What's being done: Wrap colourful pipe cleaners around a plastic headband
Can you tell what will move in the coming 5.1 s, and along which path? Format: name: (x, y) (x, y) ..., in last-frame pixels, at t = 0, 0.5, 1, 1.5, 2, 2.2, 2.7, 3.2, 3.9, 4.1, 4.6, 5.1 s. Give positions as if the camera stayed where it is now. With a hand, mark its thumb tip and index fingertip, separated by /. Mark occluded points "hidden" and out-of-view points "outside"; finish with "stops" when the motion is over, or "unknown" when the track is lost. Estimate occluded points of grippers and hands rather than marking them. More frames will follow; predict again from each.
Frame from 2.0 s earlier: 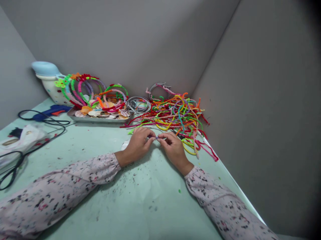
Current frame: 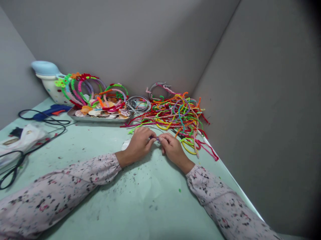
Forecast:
right hand: (161, 138)/(158, 141) (161, 137)/(159, 141) (162, 137)/(159, 140) (162, 138)/(158, 136) (160, 139)/(158, 136) (160, 138)/(158, 136) (159, 139)/(158, 138) (160, 139)/(158, 138) (161, 137)/(159, 138) (162, 137)/(160, 140) (162, 137)/(163, 133) (161, 138)/(158, 135)

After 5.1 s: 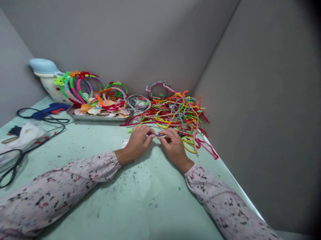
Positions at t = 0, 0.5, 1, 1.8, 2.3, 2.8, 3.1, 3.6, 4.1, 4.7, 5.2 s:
thin headband with purple pipe cleaner: (156, 135) (156, 136) (157, 136) (158, 136) (158, 137) (157, 139) (158, 136) (158, 137) (156, 131) (157, 124) (155, 125)
left hand: (155, 135)/(155, 136) (155, 135)/(154, 136) (155, 135)/(155, 137) (155, 136)/(155, 137) (156, 137)/(155, 138) (156, 138)/(155, 139) (156, 136)/(155, 136) (156, 137)/(156, 137) (149, 131)/(151, 125) (146, 126)/(148, 127) (148, 129)/(149, 130)
right hand: (160, 137)/(158, 134) (159, 138)/(158, 136) (160, 138)/(159, 136) (159, 139)/(159, 137) (161, 137)/(159, 141) (161, 137)/(159, 142) (162, 134)/(160, 137) (161, 135)/(159, 140) (167, 131)/(165, 136) (169, 121)/(168, 126) (164, 117)/(162, 121)

